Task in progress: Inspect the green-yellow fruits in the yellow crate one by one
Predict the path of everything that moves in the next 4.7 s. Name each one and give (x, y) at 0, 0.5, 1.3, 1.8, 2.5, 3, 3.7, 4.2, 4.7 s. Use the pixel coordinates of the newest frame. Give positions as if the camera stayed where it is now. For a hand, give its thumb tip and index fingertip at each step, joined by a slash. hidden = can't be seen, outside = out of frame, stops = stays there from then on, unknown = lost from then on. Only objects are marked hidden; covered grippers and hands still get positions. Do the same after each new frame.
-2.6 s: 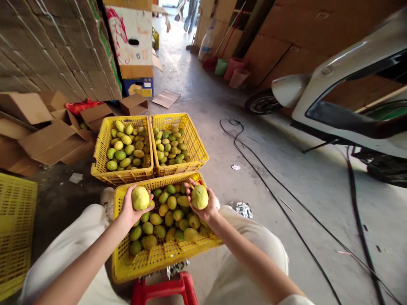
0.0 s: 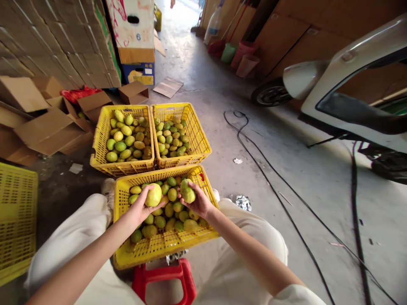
left hand: (154, 186)/(154, 186) (157, 185)/(155, 183) (154, 184)/(153, 182) (162, 188)/(160, 188) (160, 188)/(160, 189) (159, 188)/(159, 187) (163, 190)/(161, 189) (159, 185)/(159, 186) (160, 187)/(160, 187)

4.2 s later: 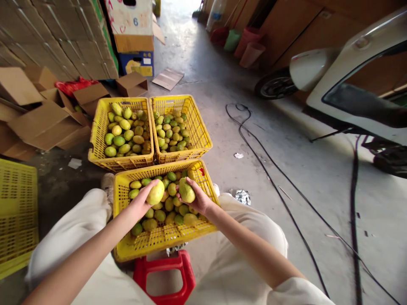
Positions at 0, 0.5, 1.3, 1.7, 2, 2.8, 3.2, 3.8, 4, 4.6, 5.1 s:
greenish-yellow lemon: (186, 191) (185, 189) (184, 189) (183, 182) (186, 193) (181, 188) (186, 187) (187, 185) (183, 185) (180, 188) (183, 184)
left hand: (158, 180)/(158, 181) (160, 183)/(159, 182) (161, 184)/(158, 183) (163, 186)/(160, 185) (161, 185)/(162, 185) (153, 180)/(161, 175) (147, 174)/(158, 178) (153, 175)/(161, 178) (149, 177)/(162, 177) (161, 179)/(162, 180) (157, 177)/(162, 178)
right hand: (184, 177)/(181, 183) (184, 178)/(179, 181) (183, 178)/(177, 181) (183, 179)/(180, 179) (183, 178)/(180, 183) (185, 180)/(180, 179) (187, 178)/(181, 176) (187, 178)/(181, 173) (189, 179)/(181, 174) stops

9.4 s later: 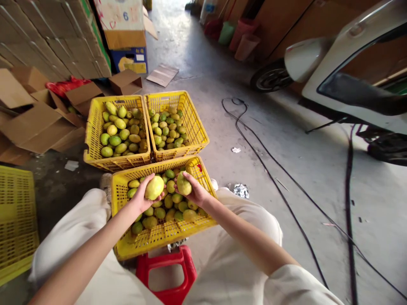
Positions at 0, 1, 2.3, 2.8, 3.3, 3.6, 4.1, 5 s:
large yellow lemon: (155, 188) (154, 187) (149, 182) (148, 183) (153, 184) (156, 185) (154, 184) (150, 180)
left hand: (154, 175)/(160, 179) (157, 177)/(156, 177) (145, 171)/(149, 171) (145, 172)/(152, 174) (152, 176)/(153, 173) (152, 176)/(156, 173) (156, 177)/(157, 174) (149, 173)/(155, 171)
right hand: (181, 172)/(179, 175) (182, 170)/(177, 176) (185, 168)/(181, 172) (189, 170)/(183, 172) (181, 176)/(177, 178) (182, 172)/(176, 177) (181, 172)/(177, 176) (187, 169)/(182, 170)

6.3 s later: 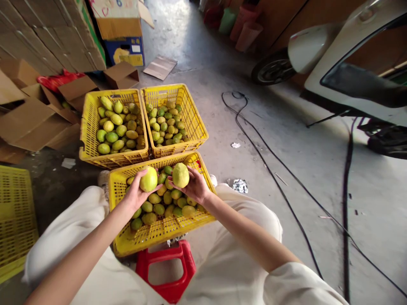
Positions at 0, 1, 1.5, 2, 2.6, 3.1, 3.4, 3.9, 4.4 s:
left hand: (148, 170)/(150, 166) (154, 175)/(152, 170) (149, 170)/(154, 170) (154, 173)/(152, 169) (148, 171)/(153, 171) (154, 174)/(155, 173) (154, 176)/(158, 171) (150, 170)/(154, 172) (154, 173)/(151, 172)

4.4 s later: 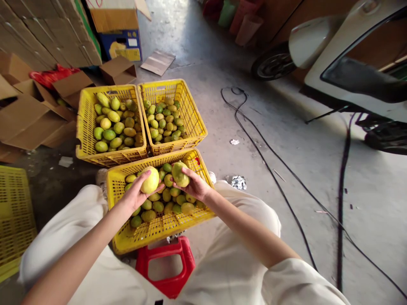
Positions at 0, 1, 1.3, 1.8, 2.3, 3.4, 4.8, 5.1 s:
left hand: (152, 171)/(149, 169) (147, 169)/(152, 170) (150, 172)/(153, 171) (144, 168)/(151, 164) (144, 169)/(153, 168) (151, 171)/(153, 171) (152, 174)/(152, 171) (151, 174)/(158, 172)

